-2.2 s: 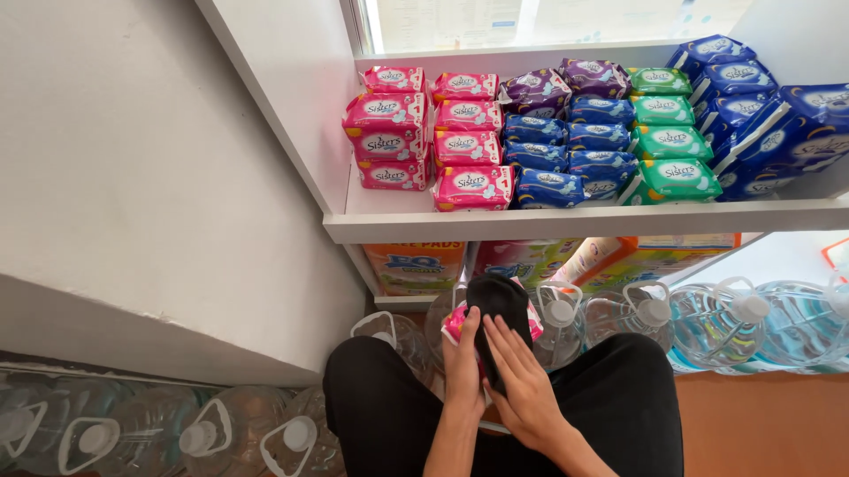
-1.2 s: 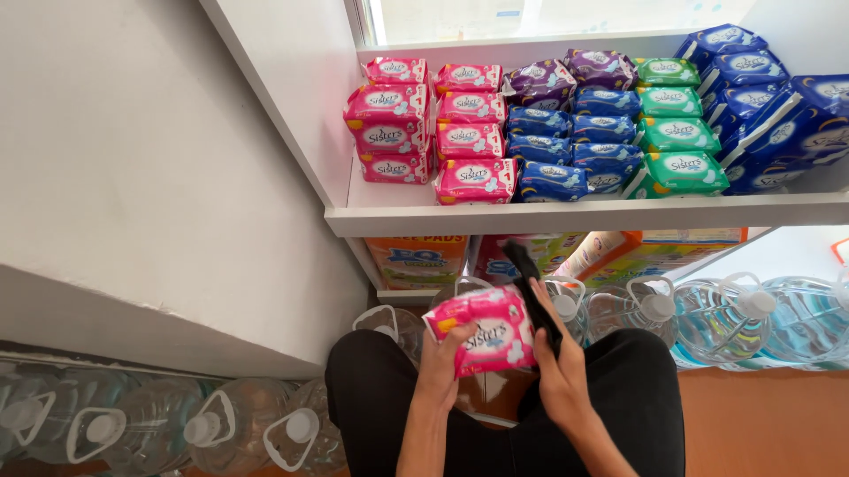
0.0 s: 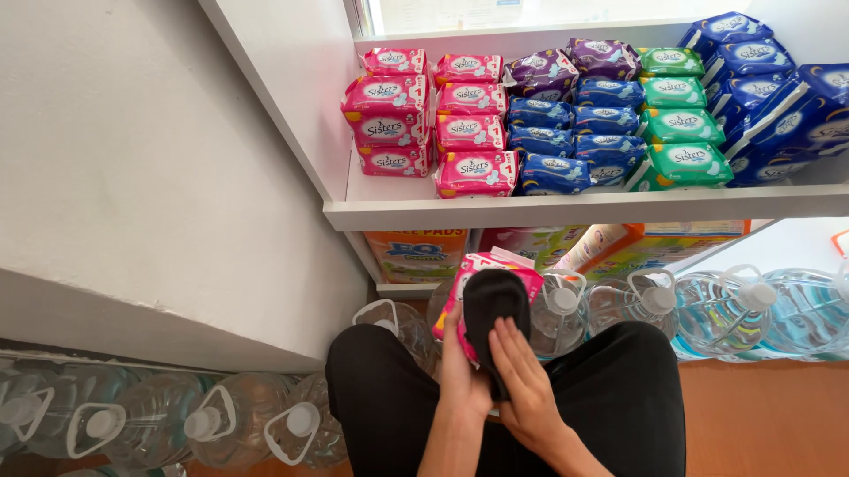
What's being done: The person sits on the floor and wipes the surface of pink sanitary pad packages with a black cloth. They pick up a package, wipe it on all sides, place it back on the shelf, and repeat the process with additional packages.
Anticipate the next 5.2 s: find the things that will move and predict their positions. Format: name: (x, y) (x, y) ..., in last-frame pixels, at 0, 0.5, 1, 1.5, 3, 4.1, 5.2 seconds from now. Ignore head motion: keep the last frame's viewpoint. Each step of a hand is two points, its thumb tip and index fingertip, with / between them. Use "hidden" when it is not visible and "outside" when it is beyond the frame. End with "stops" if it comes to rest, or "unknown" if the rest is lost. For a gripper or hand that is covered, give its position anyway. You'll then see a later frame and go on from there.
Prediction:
black cloth: (495, 311) (537, 287) (504, 303) (494, 288) (553, 317) (559, 320) (534, 355)
pink sanitary pad package: (486, 302) (488, 314) (475, 309) (473, 331) (491, 319) (487, 310) (489, 304)
left hand: (455, 310)/(487, 305) (470, 314)/(494, 305) (456, 315)/(476, 308) (493, 329)/(473, 303) (462, 315)/(475, 306) (457, 307)/(474, 301) (456, 309)/(466, 301)
right hand: (494, 382)/(488, 334) (516, 308)/(541, 283) (511, 355)/(491, 300) (473, 316)/(471, 276) (554, 284)/(535, 285) (576, 306)/(556, 297) (551, 325)/(524, 320)

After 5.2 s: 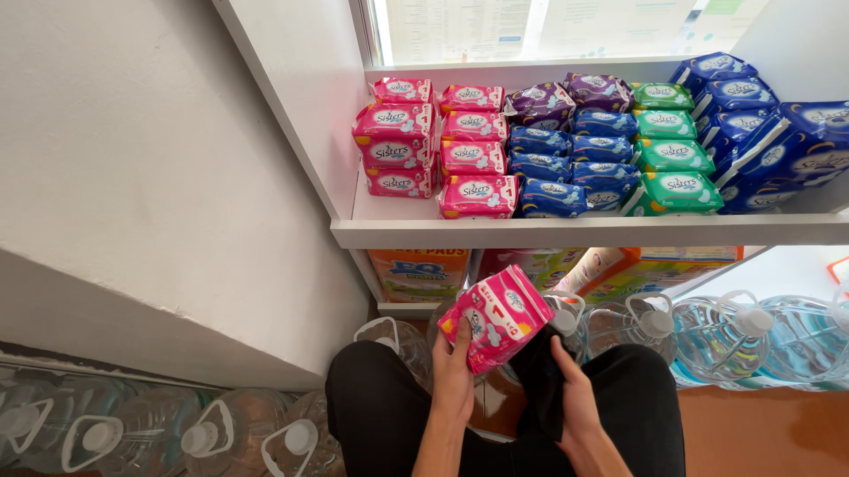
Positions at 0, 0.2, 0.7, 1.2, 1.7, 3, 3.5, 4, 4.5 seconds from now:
black cloth: (539, 371) (583, 320) (529, 359) (546, 310) (544, 313) (489, 296) (516, 303) (488, 336) (502, 333)
pink sanitary pad package: (495, 319) (522, 325) (493, 317) (504, 315) (494, 316) (485, 325) (480, 329) (472, 331) (495, 338)
left hand: (462, 324)/(472, 316) (493, 335)/(500, 326) (482, 336)/(490, 322) (507, 330)/(502, 310) (503, 344)/(472, 303) (494, 354)/(476, 304) (491, 357)/(464, 309) (478, 368)/(452, 315) (493, 365)/(482, 317)
right hand: (555, 340)/(529, 336) (591, 322)/(577, 312) (506, 404)/(511, 354) (528, 351)/(527, 299) (531, 313)/(525, 274) (477, 319)/(465, 282) (500, 328)/(492, 285) (472, 380)/(452, 328) (482, 362)/(463, 317)

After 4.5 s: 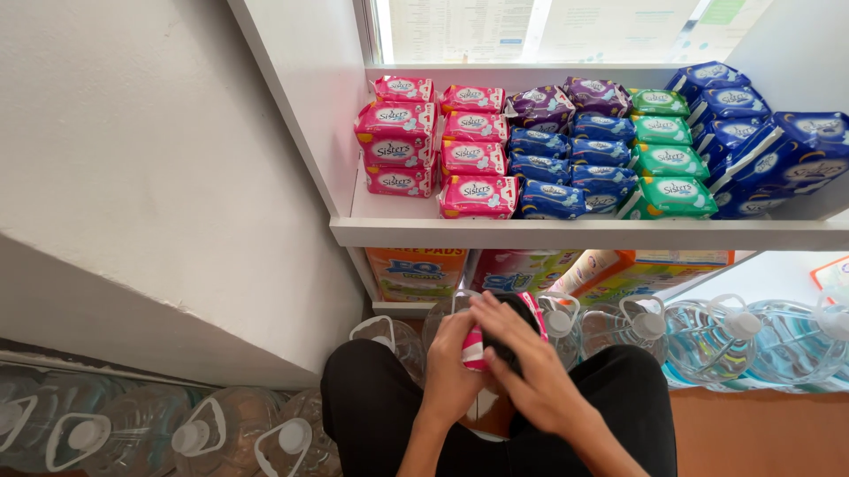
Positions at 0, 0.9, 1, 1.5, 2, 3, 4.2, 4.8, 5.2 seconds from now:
black cloth: (507, 329) (524, 324) (522, 331) (536, 312) (520, 361) (501, 327) (521, 349) (537, 337) (510, 332)
pink sanitary pad package: (497, 334) (501, 331) (503, 334) (499, 335) (477, 353) (484, 369) (471, 358) (490, 359) (501, 379)
left hand: (495, 361)/(485, 313) (503, 360)/(475, 302) (502, 364)/(468, 306) (482, 343)/(433, 297) (472, 338)/(482, 326) (476, 348)/(488, 343) (444, 340)/(474, 330) (472, 336)/(490, 340) (496, 354)/(497, 335)
right hand: (486, 357)/(467, 312) (503, 359)/(484, 308) (495, 366)/(481, 316) (526, 323)/(517, 285) (505, 365)/(493, 320) (504, 344)/(490, 306) (515, 368)/(515, 331) (540, 347)/(526, 334) (514, 362)/(493, 324)

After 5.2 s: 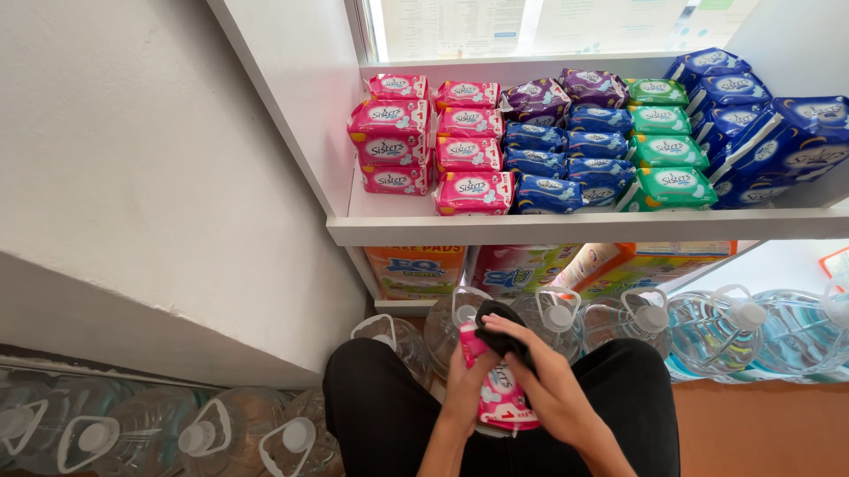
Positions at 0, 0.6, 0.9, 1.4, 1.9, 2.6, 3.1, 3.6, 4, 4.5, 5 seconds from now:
black cloth: (503, 333) (516, 337) (531, 347) (513, 346) (520, 334) (524, 329) (531, 350) (527, 360) (535, 340) (536, 355) (513, 359)
pink sanitary pad package: (497, 379) (512, 395) (496, 380) (502, 401) (506, 402) (502, 396) (485, 370) (483, 362) (500, 373) (493, 368) (464, 339)
left hand: (492, 354)/(494, 334) (522, 376)/(511, 347) (502, 365)/(488, 325) (521, 393)/(506, 353) (522, 400)/(514, 362) (511, 379)/(511, 362) (481, 344)/(489, 339) (486, 335)/(491, 333) (500, 346)/(503, 346) (485, 340)/(498, 350) (451, 320)/(471, 320)
right hand: (508, 363)/(486, 325) (525, 352)/(505, 337) (531, 365)/(512, 334) (529, 368)/(494, 347) (526, 342)/(509, 335) (528, 338)/(509, 328) (522, 367)/(523, 327) (519, 380)/(502, 344) (529, 349)/(513, 318) (530, 372)/(521, 335) (509, 403)/(499, 350)

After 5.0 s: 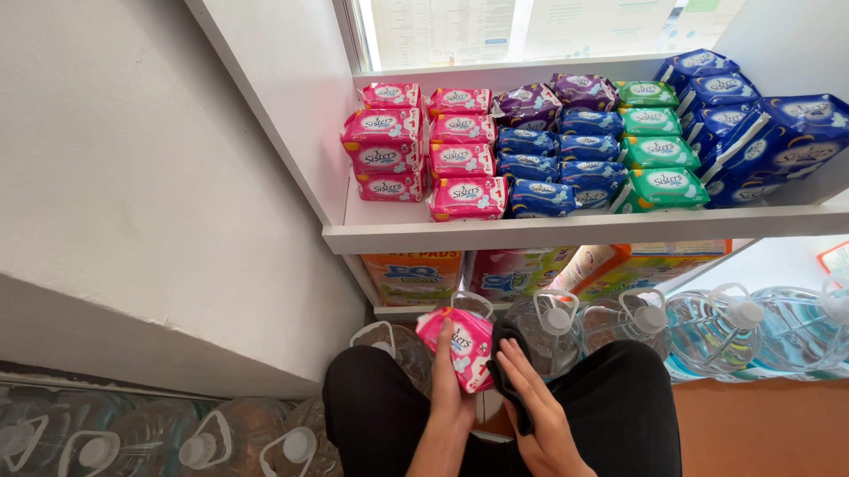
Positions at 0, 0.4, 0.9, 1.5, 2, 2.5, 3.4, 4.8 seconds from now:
black cloth: (508, 364) (508, 346) (535, 336) (539, 328) (515, 322) (517, 329) (521, 358) (503, 374)
pink sanitary pad package: (460, 346) (478, 345) (478, 340) (484, 346) (500, 381) (483, 374) (427, 286) (395, 214)
left hand: (447, 327)/(467, 327) (460, 341)/(498, 337) (466, 339)/(489, 333) (478, 338)/(477, 332) (504, 372)/(492, 332) (493, 369)/(476, 317) (416, 279)/(415, 273) (382, 172)/(368, 128)
right hand: (505, 409)/(493, 356) (498, 397)/(488, 345) (519, 376)/(525, 326) (539, 330)/(526, 330) (514, 322)/(486, 306) (514, 336)/(500, 315) (531, 360)/(510, 337) (521, 369)/(507, 372)

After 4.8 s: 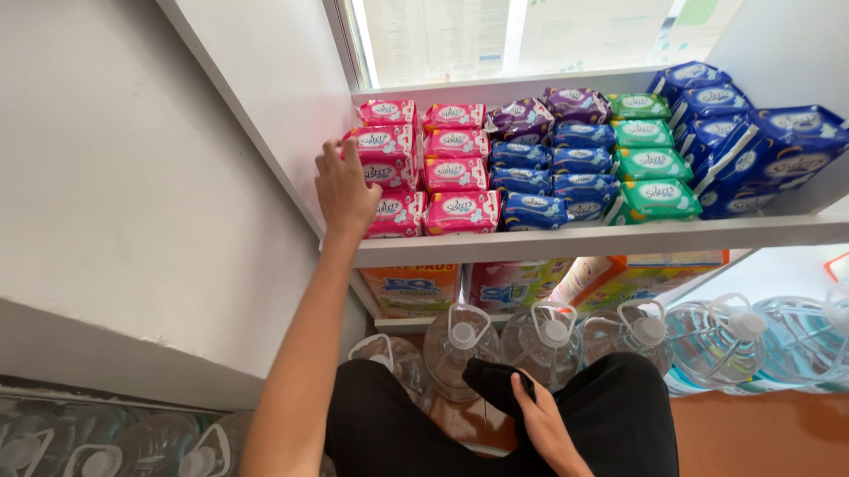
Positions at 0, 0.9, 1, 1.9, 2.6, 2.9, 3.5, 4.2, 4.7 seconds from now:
black cloth: (496, 384) (487, 382) (486, 382) (484, 394) (481, 390) (512, 381) (493, 290) (495, 314) (463, 308)
pink sanitary pad package: (381, 156) (379, 187) (379, 186) (366, 198) stops
pink sanitary pad package: hidden hidden hidden hidden (375, 101) (369, 116) (488, 302) (471, 293) (466, 301)
left hand: (369, 186)/(353, 144) (364, 207)/(360, 161) (369, 209)/(355, 159) (355, 178)/(376, 167) (368, 110)/(352, 88) (340, 122)/(351, 113) (483, 320)/(462, 276) (493, 347)/(452, 282) (475, 352)/(437, 292)
right hand: (514, 380)/(501, 382) (501, 373)/(492, 375) (500, 373)/(493, 373) (496, 390)/(500, 385) (497, 378)/(491, 380) (539, 360)/(515, 364) (478, 352)/(471, 296) (528, 374)/(485, 315) (474, 359)/(445, 313)

